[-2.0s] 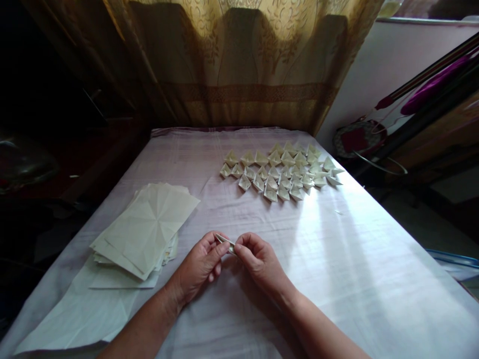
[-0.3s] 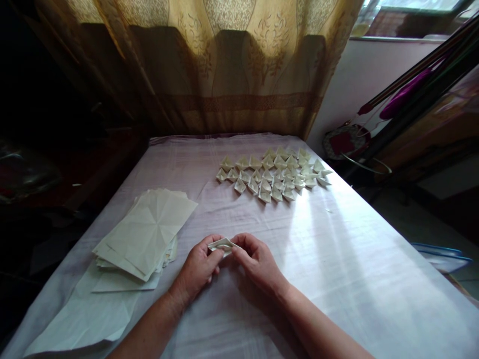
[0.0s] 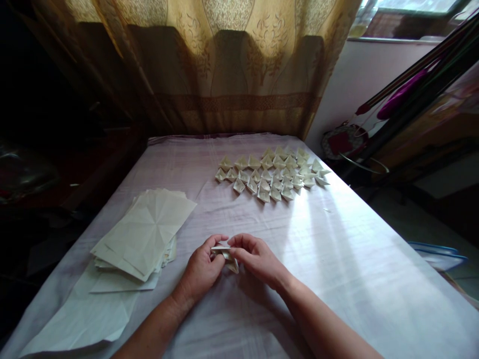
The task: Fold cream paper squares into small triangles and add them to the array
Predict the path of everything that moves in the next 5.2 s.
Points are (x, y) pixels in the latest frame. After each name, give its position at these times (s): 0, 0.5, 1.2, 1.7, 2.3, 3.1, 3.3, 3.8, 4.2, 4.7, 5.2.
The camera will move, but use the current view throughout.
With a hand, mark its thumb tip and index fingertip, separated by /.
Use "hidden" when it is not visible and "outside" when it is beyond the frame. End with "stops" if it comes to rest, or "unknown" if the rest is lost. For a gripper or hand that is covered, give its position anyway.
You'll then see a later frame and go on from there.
small folded cream paper boat: (226, 254) (227, 259) (228, 256) (229, 253) (225, 241) (292, 196) (305, 194) (301, 195) stops
left hand: (226, 257)/(230, 240) (228, 259)/(230, 236) (229, 258)/(231, 238) (228, 249)/(232, 243) (224, 237)/(225, 239) (225, 240)/(223, 235) (226, 241)/(224, 236) (227, 243)/(226, 238) stops
right hand: (231, 250)/(229, 248) (229, 258)/(230, 251) (233, 252)/(232, 246) (232, 247)/(234, 247) (235, 244)/(238, 243) (298, 203)/(297, 205) (312, 199)/(312, 201) (307, 196)/(307, 199) (303, 197)/(305, 198) (302, 204)/(306, 198) (301, 199)/(301, 193)

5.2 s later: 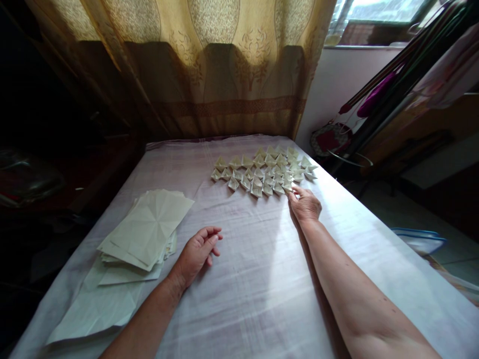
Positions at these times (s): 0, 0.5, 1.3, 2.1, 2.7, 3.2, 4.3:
creased cream paper sheet: (151, 226) (151, 226) (151, 226) (152, 219) (210, 229) (225, 233) (225, 234)
left hand: (221, 236)/(221, 231) (222, 236)/(221, 232) (221, 237)/(222, 233) (174, 228)/(172, 223) (215, 246)/(223, 246) (211, 253)/(221, 250) (209, 246)/(202, 221)
right hand: (290, 193)/(291, 188) (292, 192)/(291, 187) (294, 197)/(293, 188) (249, 220)/(241, 219) (249, 237)/(242, 223) (253, 254)/(244, 253) (241, 228)/(248, 238)

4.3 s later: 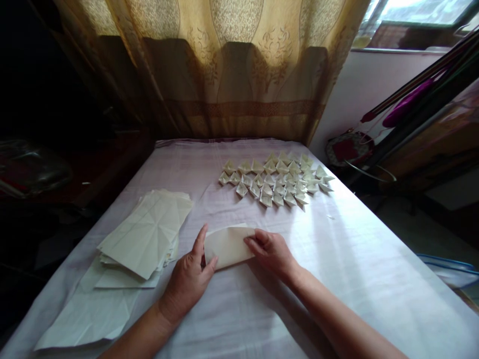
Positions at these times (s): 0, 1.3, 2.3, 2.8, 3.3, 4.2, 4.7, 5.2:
creased cream paper sheet: (231, 246) (225, 238) (224, 239) (226, 238) (226, 237) (227, 240) (227, 243) (228, 247)
left hand: (211, 256)/(207, 228) (240, 273)/(238, 246) (238, 273)/(237, 246) (234, 271)/(237, 246) unknown
right hand: (248, 239)/(255, 252) (245, 235)/(245, 223) (245, 236)/(242, 231) (247, 235)/(242, 234) (247, 235)/(242, 234) (242, 252)/(244, 238) (254, 251)/(250, 242) (254, 252)/(250, 242)

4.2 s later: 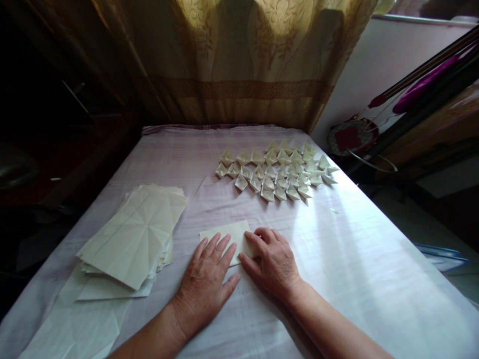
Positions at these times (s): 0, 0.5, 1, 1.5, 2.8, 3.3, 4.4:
creased cream paper sheet: (227, 242) (226, 242) (226, 245) (223, 248) (237, 264) (234, 258) (231, 251)
left hand: (237, 273)/(237, 247) (234, 278)/(245, 255) (216, 295)/(228, 264) (207, 297)/(213, 274) (219, 273)/(226, 271) (216, 277)/(221, 272) (237, 290)/(239, 263)
right hand: (243, 252)/(244, 237) (255, 251)/(250, 241) (254, 251)/(250, 241) (253, 253)/(250, 242) (263, 275)/(247, 270) (253, 264)/(252, 269) (248, 251)/(241, 237)

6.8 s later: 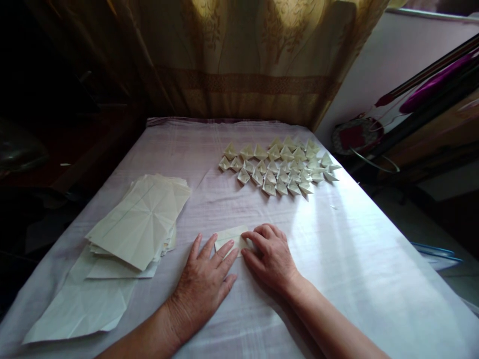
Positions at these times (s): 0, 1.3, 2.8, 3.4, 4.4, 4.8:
creased cream paper sheet: (232, 241) (229, 245) (231, 246) (232, 244) (239, 255) (238, 248)
left hand: (238, 275)/(240, 253) (215, 281)/(226, 261) (219, 276)/(220, 267) (227, 264)/(221, 261) (230, 264)/(235, 260) (231, 262)/(228, 265)
right hand: (247, 247)/(244, 237) (238, 263)/(227, 257) (233, 267)/(224, 265) (243, 258)/(235, 251) (248, 267)/(242, 266) (250, 252)/(247, 256)

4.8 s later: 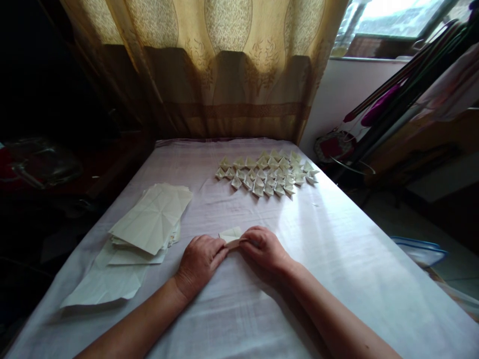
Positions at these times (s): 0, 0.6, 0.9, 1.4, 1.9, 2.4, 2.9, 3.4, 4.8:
left hand: (225, 250)/(223, 253) (223, 243)/(227, 239) (227, 252)/(232, 241) (227, 251)/(231, 240) (229, 253)/(232, 241) (228, 253)/(232, 241) (216, 245)/(226, 237) (213, 253)/(224, 248) (210, 251)/(223, 242)
right hand: (241, 242)/(240, 246) (238, 233)/(241, 240) (237, 232)/(239, 236) (238, 232)/(237, 226) (237, 234)/(241, 237) (237, 234)/(240, 237) (235, 239)/(240, 237) (234, 240)/(240, 236) (226, 244)/(240, 236)

